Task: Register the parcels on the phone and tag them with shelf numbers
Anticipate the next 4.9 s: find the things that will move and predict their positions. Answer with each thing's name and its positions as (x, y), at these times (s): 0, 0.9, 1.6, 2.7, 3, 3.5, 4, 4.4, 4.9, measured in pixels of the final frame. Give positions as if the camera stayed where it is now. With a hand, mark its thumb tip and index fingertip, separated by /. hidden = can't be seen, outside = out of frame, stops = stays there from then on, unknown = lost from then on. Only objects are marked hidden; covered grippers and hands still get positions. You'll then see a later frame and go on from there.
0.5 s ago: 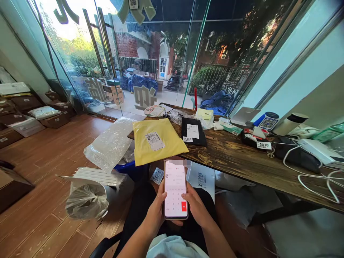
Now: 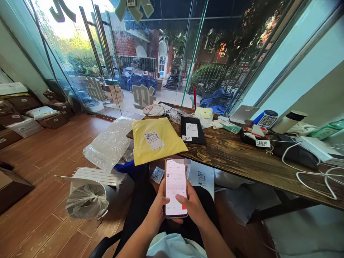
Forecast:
smartphone: (176, 188) (175, 188) (162, 169) (159, 149) (160, 150) (174, 159) (180, 162) stops
right hand: (176, 193)/(174, 178) (181, 197)/(175, 177) (170, 159)/(161, 156) (165, 136)/(156, 140) (163, 148)/(158, 140) (178, 165)/(175, 148) (185, 167)/(181, 151) stops

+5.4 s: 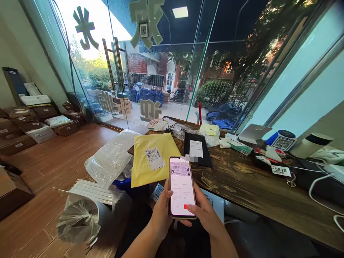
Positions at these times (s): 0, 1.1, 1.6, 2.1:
smartphone: (182, 188) (225, 198) (231, 185) (231, 181)
left hand: (173, 190)/(175, 171) (237, 197)/(228, 183) (251, 176)/(242, 176) (273, 149)/(266, 150)
right hand: (188, 201)/(185, 175) (257, 213)/(239, 189) (291, 162)/(290, 162) (287, 155)/(284, 153)

